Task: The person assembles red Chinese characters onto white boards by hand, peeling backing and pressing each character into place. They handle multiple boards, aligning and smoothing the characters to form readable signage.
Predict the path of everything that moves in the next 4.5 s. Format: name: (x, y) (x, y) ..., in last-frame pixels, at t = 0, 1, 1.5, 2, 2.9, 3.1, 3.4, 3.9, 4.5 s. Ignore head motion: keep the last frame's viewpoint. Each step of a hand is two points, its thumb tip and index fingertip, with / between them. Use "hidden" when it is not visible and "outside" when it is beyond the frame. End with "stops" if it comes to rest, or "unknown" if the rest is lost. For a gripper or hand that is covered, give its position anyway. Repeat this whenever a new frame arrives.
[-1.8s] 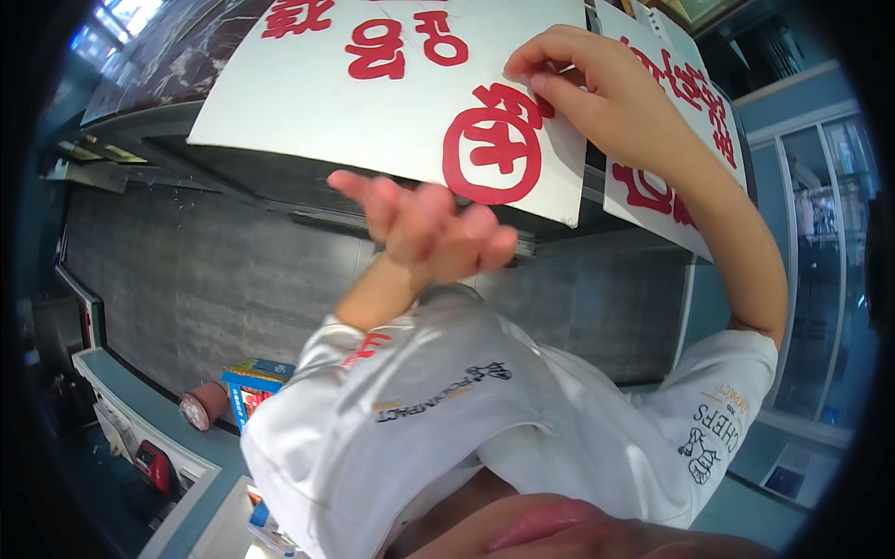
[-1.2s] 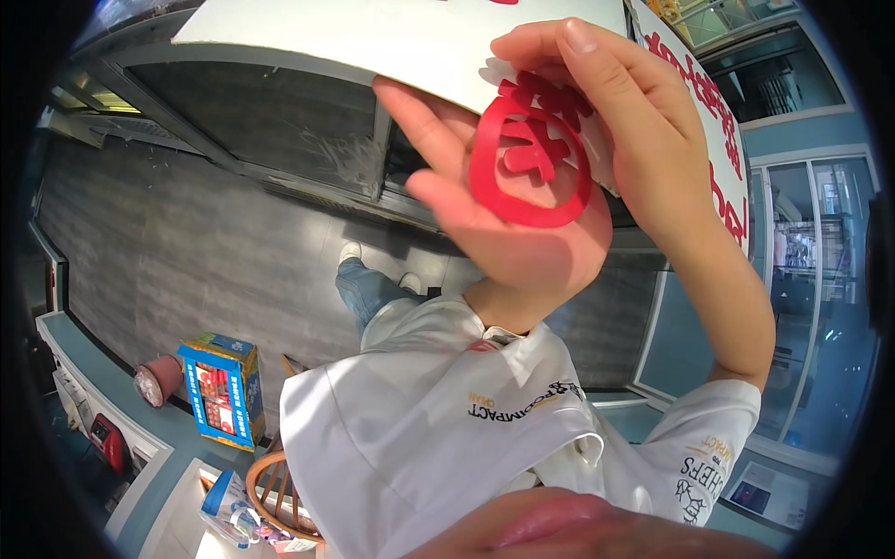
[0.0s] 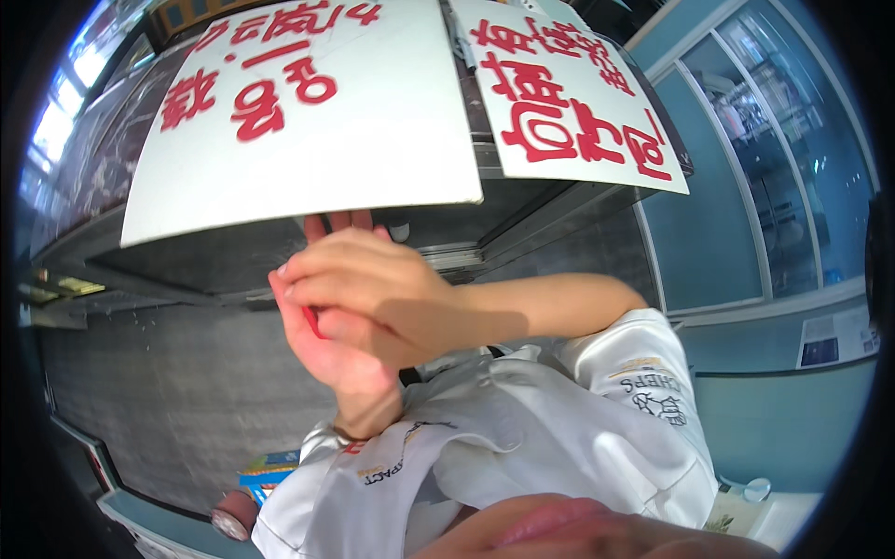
red ring-shaped character 团: (315, 321) (373, 275) (374, 289) (379, 301) (362, 311) (358, 309) (360, 303) (368, 296) (370, 305)
red character 同: (643, 151) (629, 169) (648, 194) (677, 91) (340, 78) stops
left hand: (292, 266)/(310, 215) (342, 253)/(371, 244) (344, 265)/(372, 263) (349, 281)/(373, 277) (337, 284)/(361, 285) (332, 280)/(358, 282) (333, 275)/(359, 274) (342, 267)/(367, 267) (346, 277)/(370, 277)
right hand: (327, 318)/(300, 295) (621, 195)/(629, 142) (646, 177)/(648, 157) (680, 74)/(658, 72) (512, 4)/outside (569, 24)/(556, 17) (636, 147)/(631, 99) (575, 195)/(583, 123) (571, 191)/(585, 121)

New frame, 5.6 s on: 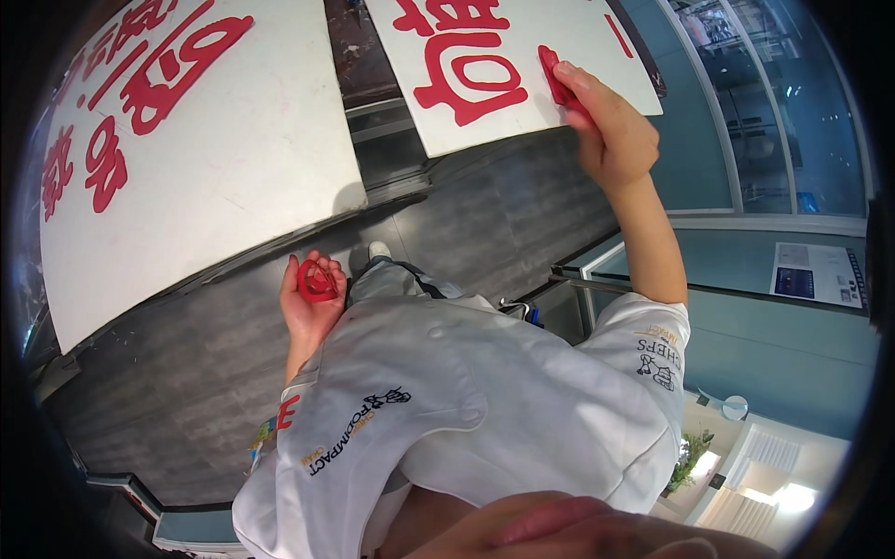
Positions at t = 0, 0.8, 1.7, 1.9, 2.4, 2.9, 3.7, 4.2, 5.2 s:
red ring-shaped character 团: (316, 282) (321, 277) (321, 266) (314, 261) (311, 269) (306, 274) (311, 275) (314, 278) (308, 255)
red character 行: (559, 80) (524, 97) (553, 92) (555, 108) (545, 15) outside (260, 93) stops
left hand: (290, 255)/(312, 253) (293, 254)/(310, 251) (303, 241)/(317, 243) (296, 236)/(310, 237) (293, 246)/(309, 244) (282, 253)/(297, 252) (285, 255)/(302, 255) (289, 257)/(304, 255) (278, 250)/(296, 232)
right hand: (561, 103)/(566, 71) outside/(258, 5) (541, 131)/(546, 101) (551, 133)/(551, 114) (561, 47)/(553, 12) outside outside outside (555, 192)/(541, 144)

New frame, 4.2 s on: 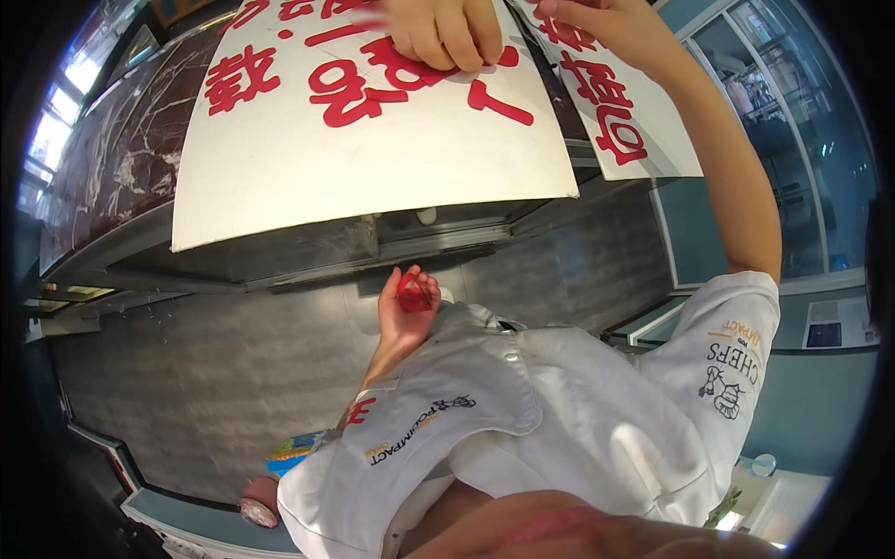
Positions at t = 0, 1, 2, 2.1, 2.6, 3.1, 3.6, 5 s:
red ring-shaped character 团: (414, 293) (417, 273) (632, 172) (660, 153) (681, 106) stops
white board with 向前有你 lettering: (622, 91) (622, 91) (612, 100) (613, 97) (626, 100) (640, 109) stops
left hand: (396, 267)/(412, 269) (387, 259)/(407, 246) (542, 117)/(578, 107) (590, 74)/(605, 83) (656, 61)/(628, 58) (421, 6)/outside (206, 46)/(200, 41) outside
right hand: (542, 9)/(531, 9) (665, 219)/(665, 183) (685, 174)/(700, 153) (682, 170)/(692, 157) (685, 167)/(690, 158) (710, 142)/(700, 132) (698, 138)/(696, 131) (719, 138)/(708, 127)

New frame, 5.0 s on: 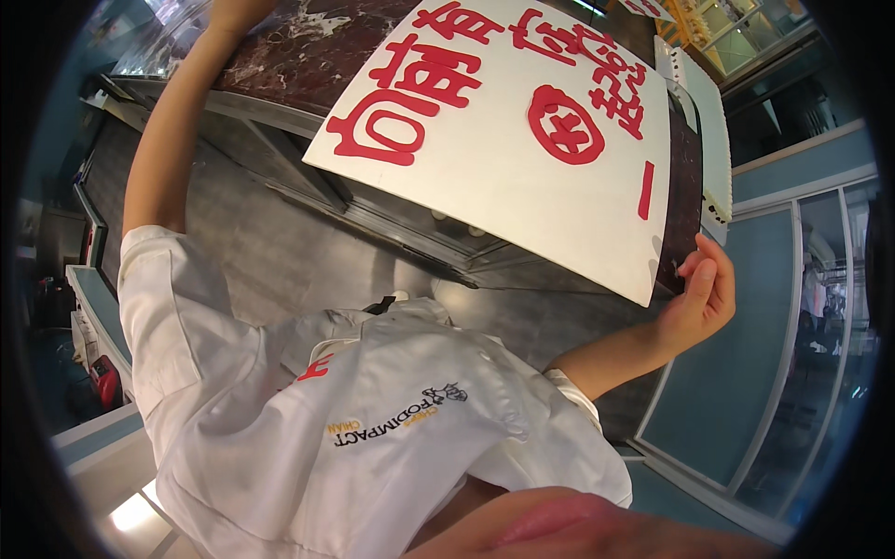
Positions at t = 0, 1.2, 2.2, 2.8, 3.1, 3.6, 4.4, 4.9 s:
red ring-shaped character 团: (565, 126) (565, 126) (565, 126) (565, 126) (565, 126) (565, 126) (565, 126) (469, 41)
white board with 向前有你 lettering: (517, 126) (517, 126) (517, 126) (511, 121) (493, 120) (483, 92) (495, 91) (487, 95)
left hand: outside outside outside (446, 223)/(469, 211) (385, 196)/(394, 170) (320, 110)/(347, 83) (354, 25)/(368, 7) (475, 104)/(515, 50)
right hand: (704, 257)/(699, 235) (689, 247)/(694, 235) (687, 244)/(687, 241) (676, 76)/(671, 59) (654, 70)/(642, 47) (655, 117)/(654, 58) (666, 162)/(672, 117) (656, 164)/(659, 134)

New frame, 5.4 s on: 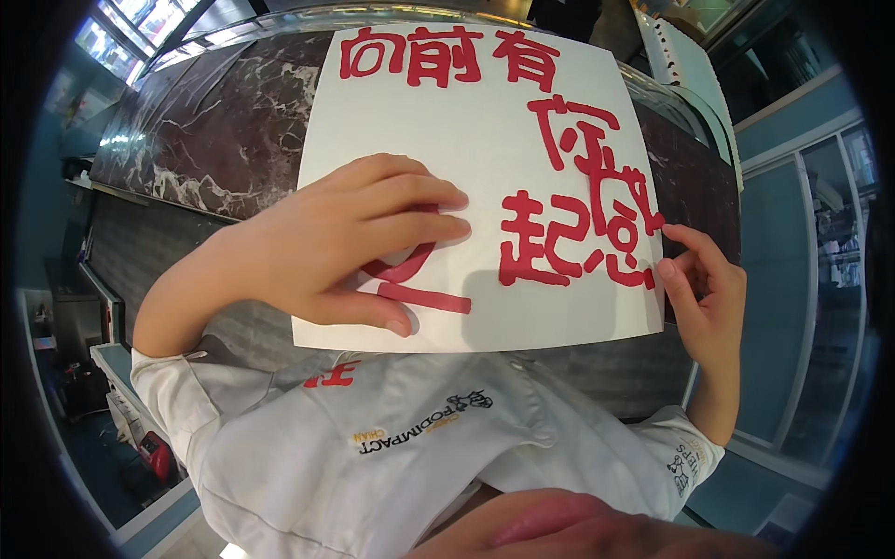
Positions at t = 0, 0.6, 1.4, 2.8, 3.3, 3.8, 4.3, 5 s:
red ring-shaped character 团: (394, 252) (387, 273) stops
white board with 向前有你 lettering: (475, 182) (463, 195) stops
red character 有: (527, 60) (527, 60) (530, 72) (462, 175) (415, 212) (421, 221) stops
thin red strip: hidden hidden hidden hidden hidden hidden (371, 114) (404, 130)
left hand: (406, 326)/(455, 208) (363, 79)/(377, 27) (511, 72)/(532, 38) (496, 154)/(502, 142) (459, 182)/(464, 164) (541, 230)/(547, 195) (367, 105)/(373, 77) (365, 157)/(365, 134)
right hand: (663, 263)/(666, 233) (648, 74)/(644, 65) (567, 55)/(562, 58) (566, 46)/(560, 47) (565, 42)/(558, 42) (559, 51)/(548, 47) (569, 68)/(565, 58) (603, 238)/(594, 209)

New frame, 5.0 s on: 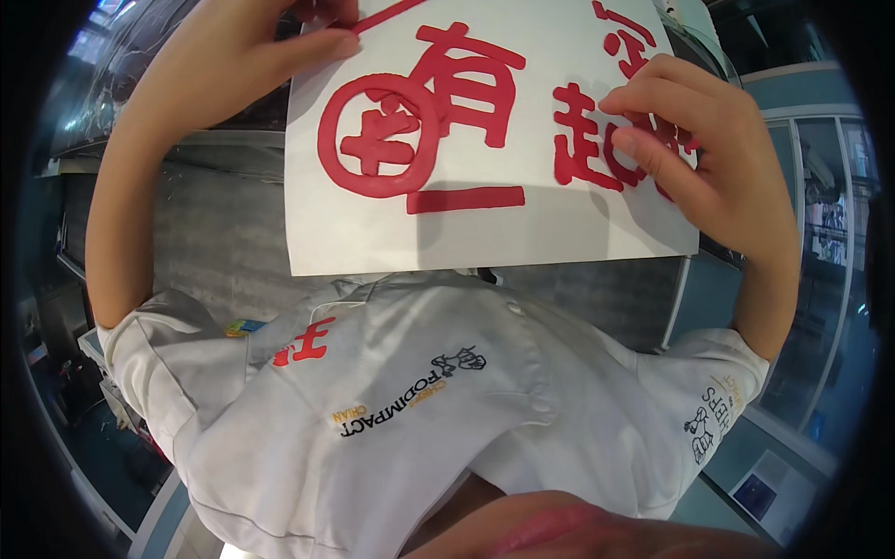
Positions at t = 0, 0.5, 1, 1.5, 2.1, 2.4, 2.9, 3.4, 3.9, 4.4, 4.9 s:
thin red strip: (387, 15) hidden hidden hidden (341, 11) stops
left hand: (339, 44)/(339, 21) (420, 146)/(463, 50) (424, 313)/(440, 223) (371, 190)/(400, 173) outside outside outside outside (328, 54)/outside (324, 46)/outside (329, 42)/outside
right hand: (632, 137)/(620, 105) (576, 110)/(576, 97) (572, 110)/(564, 94) (614, 7)/(598, 4) outside outside outside outside outside outside outside

